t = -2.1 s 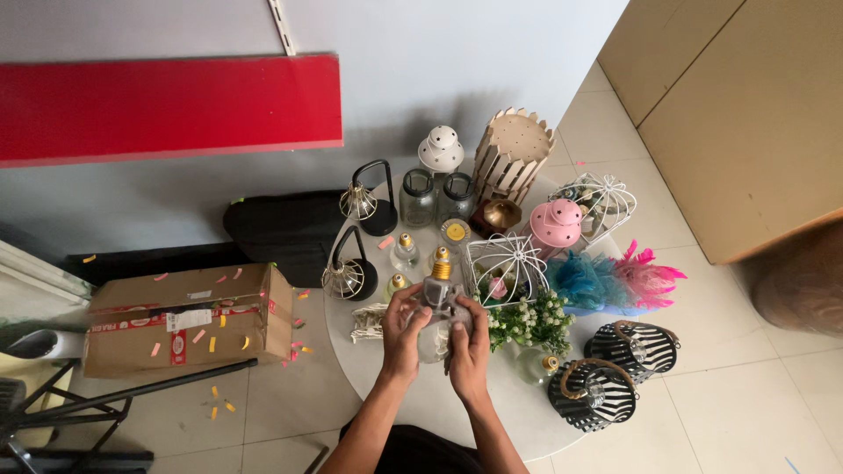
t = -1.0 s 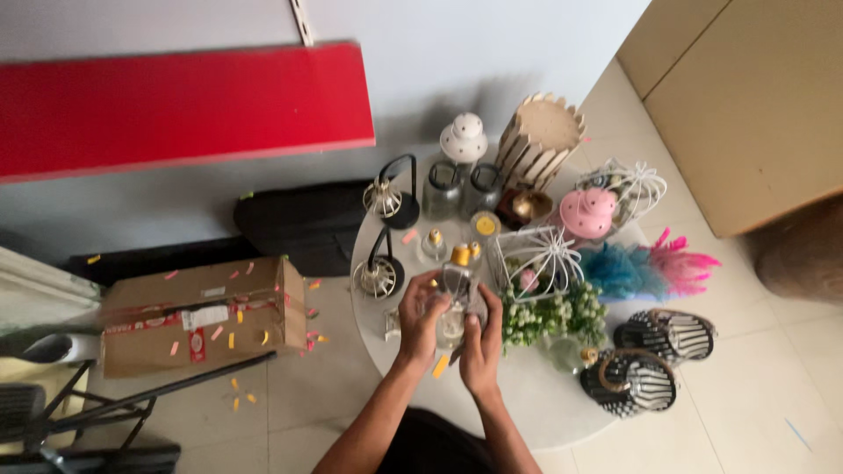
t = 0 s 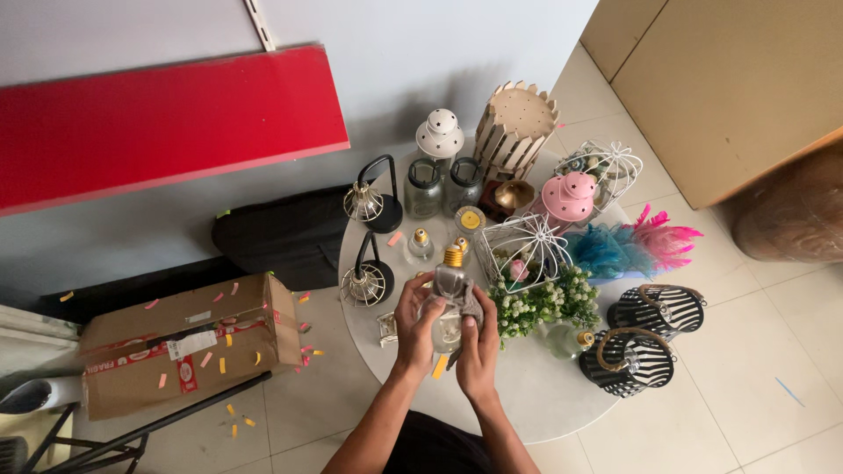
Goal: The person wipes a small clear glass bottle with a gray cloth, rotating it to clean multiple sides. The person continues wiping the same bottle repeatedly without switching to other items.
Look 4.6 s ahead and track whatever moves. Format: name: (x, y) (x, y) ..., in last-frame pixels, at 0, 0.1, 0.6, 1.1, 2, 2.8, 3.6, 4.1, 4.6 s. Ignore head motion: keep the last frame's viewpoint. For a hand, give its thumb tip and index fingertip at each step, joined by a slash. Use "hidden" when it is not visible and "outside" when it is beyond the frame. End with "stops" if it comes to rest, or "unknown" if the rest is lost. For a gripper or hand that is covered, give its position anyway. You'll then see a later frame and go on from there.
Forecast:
large clear bulb-shaped glass bottle with gold cap: (447, 300) (448, 301) (441, 291) (441, 292) (444, 299) (436, 288) (439, 296) (444, 295) (466, 307)
gray cloth: (465, 305) (467, 305) (462, 304) (459, 293) (463, 298) (448, 302) (459, 300) (460, 304) (484, 300)
left hand: (442, 301)/(437, 276) (442, 303)/(435, 276) (438, 293)/(428, 270) (432, 294)/(429, 269) (437, 298)/(433, 281) (426, 285)/(423, 270) (430, 296)/(426, 276) (436, 295)/(434, 274) (458, 306)/(455, 281)
right hand: (468, 319)/(474, 290) (473, 313)/(472, 287) (463, 315)/(468, 289) (462, 301)/(466, 273) (459, 308)/(472, 275) (444, 320)/(457, 285) (455, 312)/(465, 278) (459, 319)/(470, 283) (482, 312)/(495, 275)

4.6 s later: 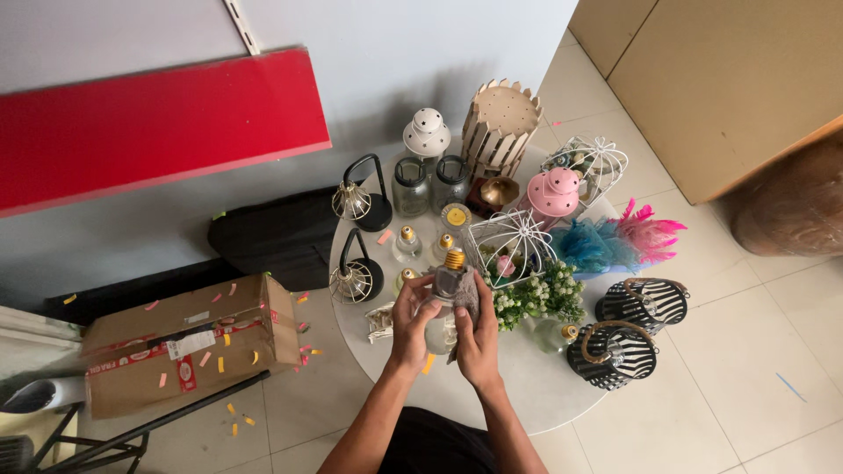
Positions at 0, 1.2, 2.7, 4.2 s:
large clear bulb-shaped glass bottle with gold cap: (445, 303) (462, 306) stops
gray cloth: (462, 296) (481, 310) (484, 304) (484, 303)
left hand: (437, 302)/(436, 278) (452, 307)/(447, 283) (473, 314)/(458, 280) (463, 316)/(451, 282)
right hand: (460, 308)/(474, 272) (477, 329)/(490, 285) (488, 320)/(495, 280) (479, 320)/(488, 275)

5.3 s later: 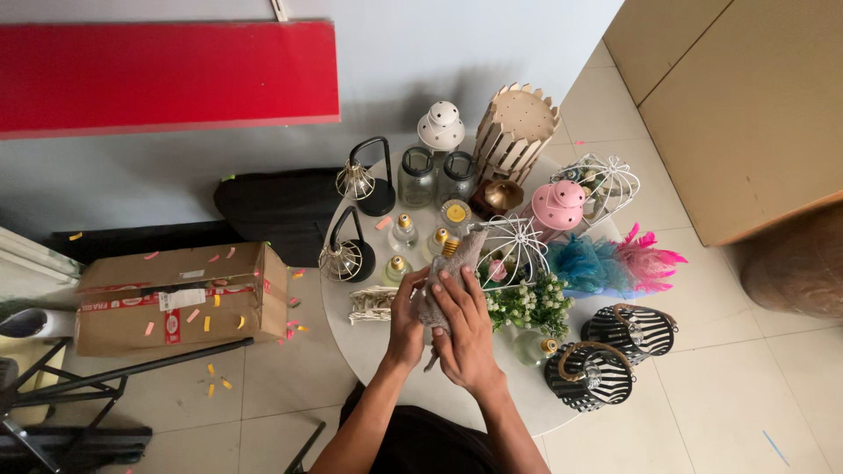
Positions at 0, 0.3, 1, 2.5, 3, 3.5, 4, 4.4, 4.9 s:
large clear bulb-shaped glass bottle with gold cap: (433, 295) (433, 299) (439, 304) (442, 307) (448, 324) (446, 326) (437, 329) (438, 315) (446, 299)
gray cloth: (450, 276) (446, 281) (454, 281) (453, 277) (466, 281) (467, 289) (458, 293) (448, 287) (451, 295)
left hand: (432, 304)/(432, 270) (430, 312)/(433, 275) (435, 315)/(438, 276) (440, 310)/(435, 279) (441, 333)/(450, 300) (443, 335)/(445, 297) (422, 337)/(439, 303) (426, 327)/(428, 285) (440, 315)/(431, 279)
right hand: (438, 324)/(436, 285) (442, 317)/(437, 278) (456, 313)/(448, 275) (458, 308)/(451, 267) (479, 293)/(479, 257) (487, 276)/(489, 263) (481, 289)/(474, 261) (472, 288)/(474, 260) (469, 289)/(468, 262)

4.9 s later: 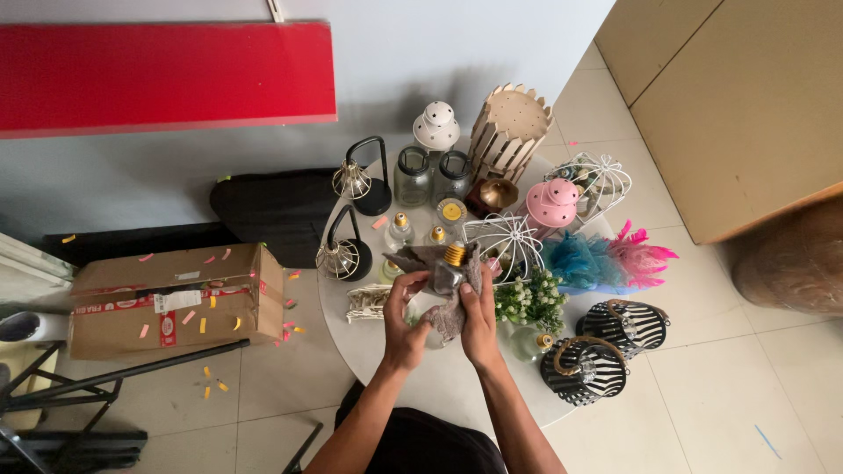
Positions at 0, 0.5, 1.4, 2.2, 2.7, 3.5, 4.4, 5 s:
large clear bulb-shaped glass bottle with gold cap: (443, 296) (442, 293) (433, 285) (421, 275) (436, 283) (435, 287) (436, 295) (437, 287)
gray cloth: (448, 292) (451, 298) (444, 308) (440, 298) (455, 312) (454, 316) (452, 324) (438, 326)
left hand: (437, 311)/(428, 276) (441, 308)/(430, 274) (436, 304)/(419, 270) (409, 286)/(407, 267) (419, 285)/(428, 262) (423, 288)/(430, 263) (440, 317)/(432, 276) (432, 307)/(433, 270)
right hand: (466, 286)/(464, 260) (461, 290)/(469, 257) (456, 302)/(461, 270) (429, 326)/(453, 287) (432, 338)/(474, 302) (437, 339)/(453, 293) (457, 316)/(466, 283) (445, 324)/(466, 282)

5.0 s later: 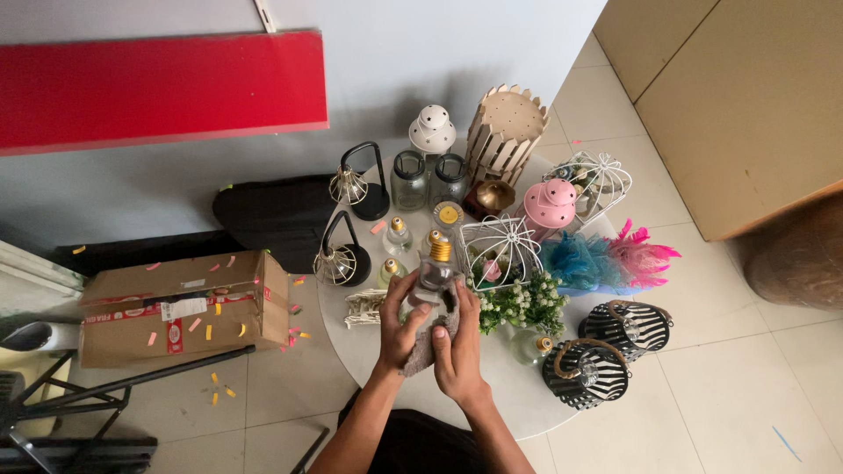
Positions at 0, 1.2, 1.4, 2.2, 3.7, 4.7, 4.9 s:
large clear bulb-shaped glass bottle with gold cap: (431, 290) (423, 293) (421, 289) (438, 309) (403, 319) (391, 314) (392, 312)
gray cloth: (432, 329) (439, 315) (433, 322) (454, 309) (428, 285) (419, 282) (420, 280)
left hand: (426, 310)/(428, 273) (410, 303)/(414, 271) (412, 299)/(412, 268) (438, 333)/(433, 292) (402, 331)/(407, 291) (385, 323)/(396, 286) (384, 321)/(398, 284)
right hand: (439, 327)/(460, 284) (436, 332)/(466, 279) (432, 340)/(449, 291) (457, 317)/(464, 283) (457, 277)/(450, 270) (441, 275)/(436, 269) (444, 278)/(438, 269)

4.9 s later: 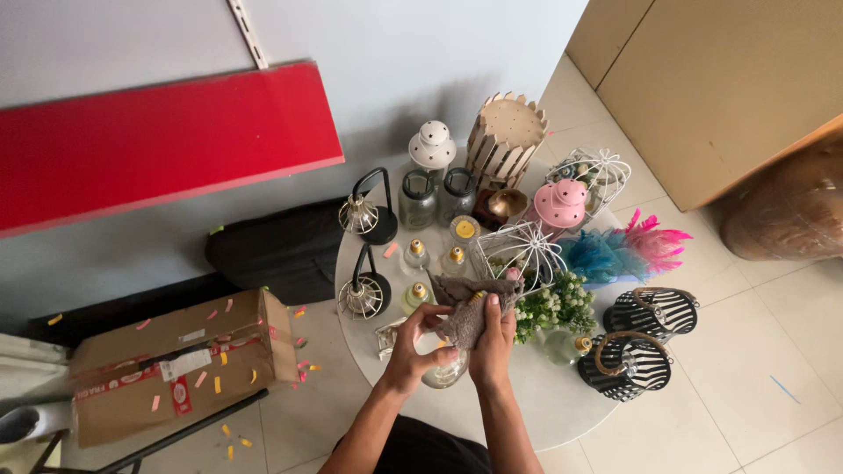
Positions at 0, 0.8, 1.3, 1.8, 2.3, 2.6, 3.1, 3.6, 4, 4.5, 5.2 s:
large clear bulb-shaped glass bottle with gold cap: (452, 344) (443, 311) (448, 327) (446, 337) (448, 336) (442, 338) (443, 342) (440, 342) (443, 342) (441, 341) (443, 334)
gray cloth: (470, 305) (459, 318) (460, 301) (466, 298) (466, 292) (463, 297) (469, 301) (462, 303) (471, 295) (467, 297) (455, 297)
left hand: (453, 357)/(452, 314) (445, 328)/(436, 291) (449, 340)/(445, 302) (448, 347)/(447, 307) (442, 342)/(446, 304) (434, 338)/(442, 299) (437, 331)/(443, 312) (429, 327)/(441, 309) (441, 334)/(441, 313) (432, 327)/(439, 311) (438, 339)/(431, 306)
right hand: (495, 299)/(485, 291) (462, 320)/(474, 287) (463, 301)/(470, 282) (490, 285)/(477, 284) (484, 290)/(480, 282) (477, 295)/(478, 281) (484, 289)/(486, 284) (477, 289)/(476, 282) (485, 285)/(483, 278) (482, 285)/(476, 281) (470, 295)/(464, 287)

